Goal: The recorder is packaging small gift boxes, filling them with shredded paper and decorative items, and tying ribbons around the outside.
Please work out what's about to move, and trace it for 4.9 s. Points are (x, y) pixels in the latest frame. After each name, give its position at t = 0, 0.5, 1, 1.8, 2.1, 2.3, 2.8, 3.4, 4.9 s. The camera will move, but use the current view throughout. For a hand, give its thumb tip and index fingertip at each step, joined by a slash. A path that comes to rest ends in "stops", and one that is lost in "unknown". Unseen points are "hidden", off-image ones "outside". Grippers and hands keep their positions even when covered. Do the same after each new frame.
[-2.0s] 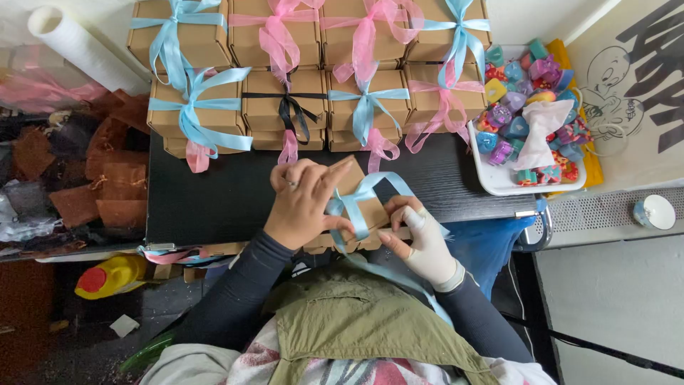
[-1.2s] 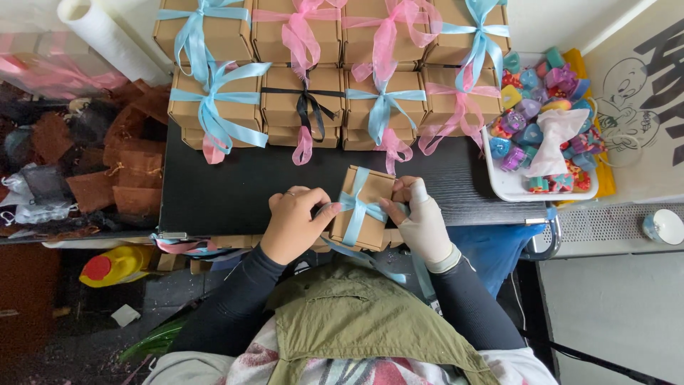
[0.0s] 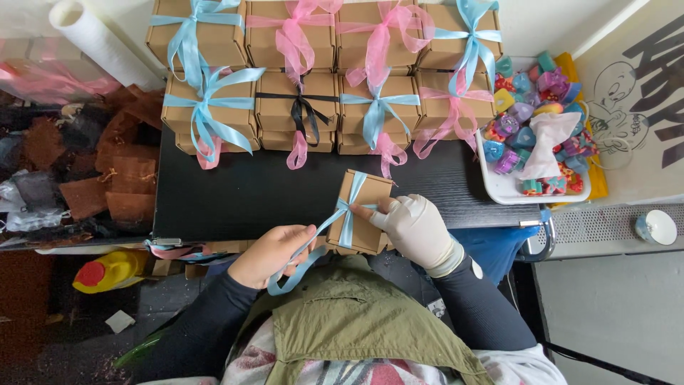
closed cardboard gift box: (360, 212) (360, 212) (360, 212) (371, 215) (375, 217) (372, 217) (369, 213) (370, 222) (364, 215)
light blue satin ribbon: (347, 206) (347, 206) (355, 204) (367, 216) (373, 218) (373, 220) (366, 211) (363, 218) (357, 211)
left hand: (311, 227)/(309, 250) (334, 234)/(343, 199) (353, 207)/(380, 191) (361, 214)/(368, 193) (365, 220)/(381, 199) (367, 218)/(385, 194) (358, 213)/(369, 196) (363, 214)/(370, 211) (324, 211)/(312, 201)
right hand: (386, 221)/(353, 202) (385, 220)/(355, 205) (387, 219)/(361, 207) (395, 200)/(410, 195) (409, 196)/(417, 211) (385, 188)/(390, 197) (358, 246)/(370, 241) (373, 215)/(385, 210) (385, 216)/(395, 198)

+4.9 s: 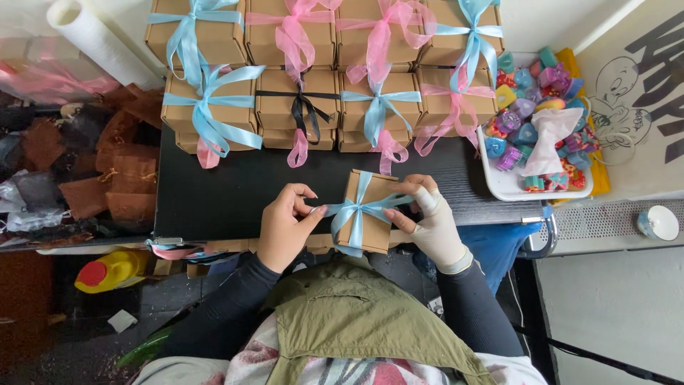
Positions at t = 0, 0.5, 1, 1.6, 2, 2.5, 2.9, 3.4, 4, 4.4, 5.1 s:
closed cardboard gift box: (364, 212) (369, 210) (373, 213) (375, 208) (389, 200) (430, 145) (476, 81) stops
light blue satin ribbon: (357, 207) (361, 207) (365, 210) (372, 211) (392, 204) (444, 147) (489, 78) stops
left hand: (324, 208)/(312, 198) (325, 207)/(312, 198) (354, 268)/(349, 180) (388, 267)/(366, 186) (356, 239)/(328, 171) (330, 203)/(306, 160) (326, 198)/(309, 165) (325, 195)/(313, 165) stops
right hand: (385, 212)/(395, 194) (419, 192)/(416, 198) (409, 205)/(424, 182) (372, 251)/(385, 191) (387, 229)/(389, 177) (445, 182)/(439, 118) (480, 118)/(483, 61) (481, 110)/(544, 60) (440, 138)/(461, 125) (441, 129)/(451, 121) (440, 140)/(453, 138)

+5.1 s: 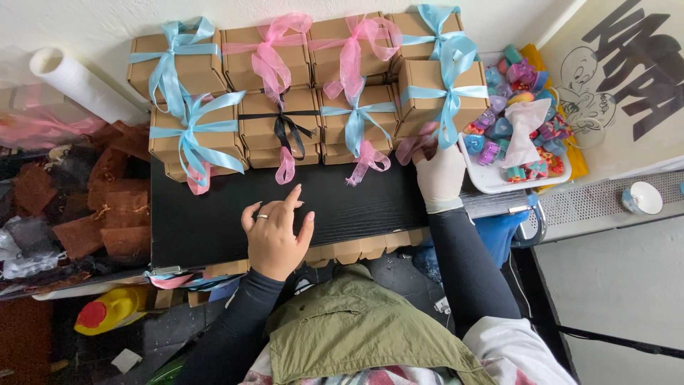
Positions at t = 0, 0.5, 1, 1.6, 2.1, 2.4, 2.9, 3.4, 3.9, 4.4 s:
open cardboard box with hinged lid: hidden hidden hidden hidden (298, 259) (286, 265) (299, 265) (329, 183) (332, 172) (332, 172)
blue plastic bag: (492, 235) (492, 235) (492, 235) (492, 235) (492, 235) (492, 235) (492, 235) (492, 235) (463, 240) (466, 239)
left hand: (308, 212)/(297, 187) (307, 212)/(299, 189) (306, 214)/(301, 193) (293, 233)/(295, 218) (253, 261)/(258, 245) (238, 278)/(239, 274) (258, 285)/(268, 264) (306, 178)/(301, 165) (349, 268)/(350, 262) (416, 264)/(415, 254)
right hand: (417, 149)/(430, 146) (437, 135)/(443, 121) (443, 180)/(446, 175) (360, 270)/(354, 266) (291, 247)/(288, 241) (297, 249)/(289, 252) (338, 250)/(315, 252) (451, 226)/(468, 223) (446, 231)/(446, 238) (438, 216)/(430, 220)

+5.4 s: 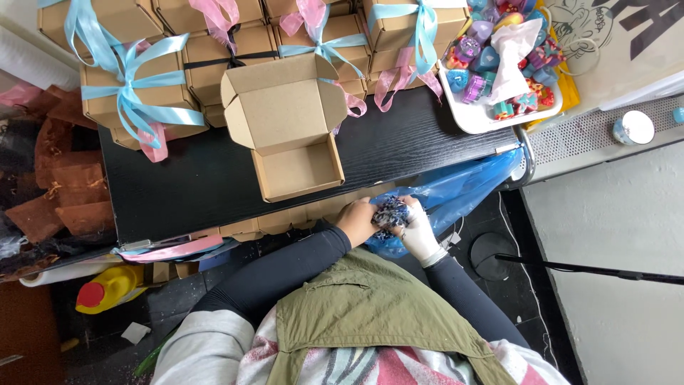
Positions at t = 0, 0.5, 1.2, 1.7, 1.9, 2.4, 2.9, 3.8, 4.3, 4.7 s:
handful of blue and white shredded paper: (391, 213) (456, 187) (432, 196) (493, 184) (524, 183) (542, 181) (474, 198) (412, 214) (431, 212) (454, 212)
left hand: (383, 223)/(378, 215) (387, 227)/(381, 225) (391, 224)/(387, 217) (397, 225)/(390, 225) (393, 226)/(391, 225) (377, 223)/(373, 225) (390, 230)/(399, 198) (407, 227)/(408, 215) (400, 220)/(398, 219) (393, 228)/(393, 223)
right hand: (385, 229)/(389, 204) (456, 189)/(455, 190) (450, 195)/(421, 200) (494, 174)/(476, 197) (522, 174)/(500, 198) (530, 181)/(514, 180) (464, 190)/(463, 187) (405, 202)/(409, 202) (419, 210)/(420, 208) (479, 174)/(473, 200)

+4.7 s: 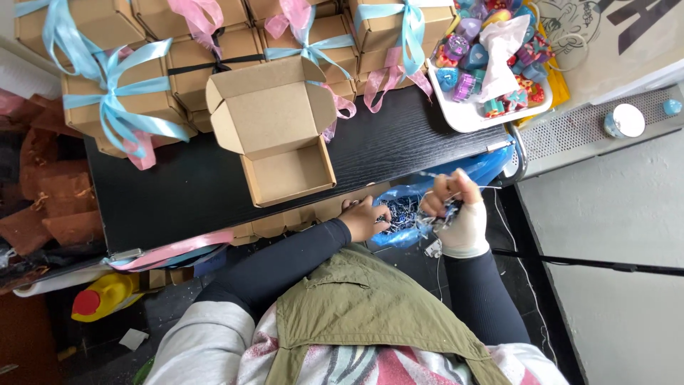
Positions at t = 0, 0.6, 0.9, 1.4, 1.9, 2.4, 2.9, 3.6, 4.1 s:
open cardboard box with hinged lid: (279, 142) (279, 142) (279, 142) (279, 142) (279, 142) (279, 142) (290, 151) (287, 159) (289, 158)
handful of blue and white shredded paper: (447, 211) (340, 202) (322, 207) (301, 216) (294, 205) (287, 194) (278, 181) (286, 181) (288, 182)
left hand: (387, 227)/(387, 222) (334, 180)/(377, 192) (297, 180)/(323, 186) (287, 201)/(303, 158) (305, 193)/(294, 176) (267, 180)/(301, 144) (278, 189)/(288, 137) (290, 233)/(272, 206) (296, 221)/(277, 197)
right hand: (470, 173)/(465, 199) (338, 225)/(344, 209) (320, 241)/(325, 227) (310, 191)/(295, 172) (280, 246)/(248, 219) (301, 288)/(285, 201) (317, 204)/(319, 177) (308, 233)/(306, 195) (304, 237)/(299, 194)

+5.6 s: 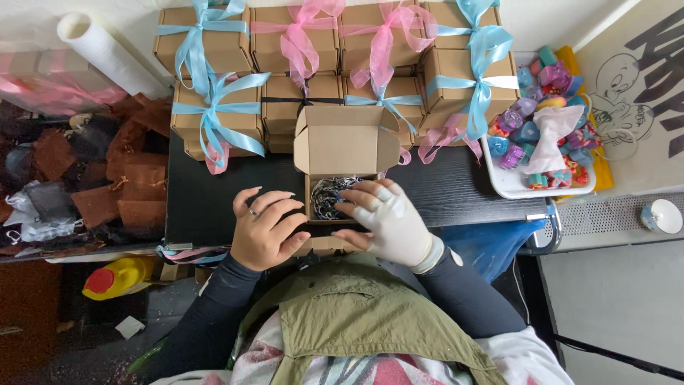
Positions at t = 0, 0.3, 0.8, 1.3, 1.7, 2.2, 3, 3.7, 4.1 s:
handful of blue and white shredded paper: (336, 198) (331, 193) (364, 198) stops
white cloth: (552, 139) (552, 139) (564, 122) (567, 143) (552, 139) (554, 152) (418, 229) (394, 232) (385, 263)
purple resin trinket: (512, 156) (512, 156) (512, 156) (512, 156) (516, 159) (521, 162) (415, 246) (379, 243) (363, 213)
left hand: (312, 231)/(303, 219) (319, 228)/(313, 223) (335, 230)/(325, 207) (334, 227)/(327, 205) (333, 228)/(328, 206) (331, 224)/(328, 207) (396, 260)/(429, 257) (380, 265)/(367, 225) (351, 238)/(354, 199)
right hand: (341, 232)/(344, 203) (328, 251)/(327, 205) (546, 139)/(570, 128) (565, 144)/(572, 146) (504, 155)/(524, 143) (512, 163)/(527, 156) (426, 233)/(407, 223) (386, 258)/(384, 212) (382, 261)/(384, 262)

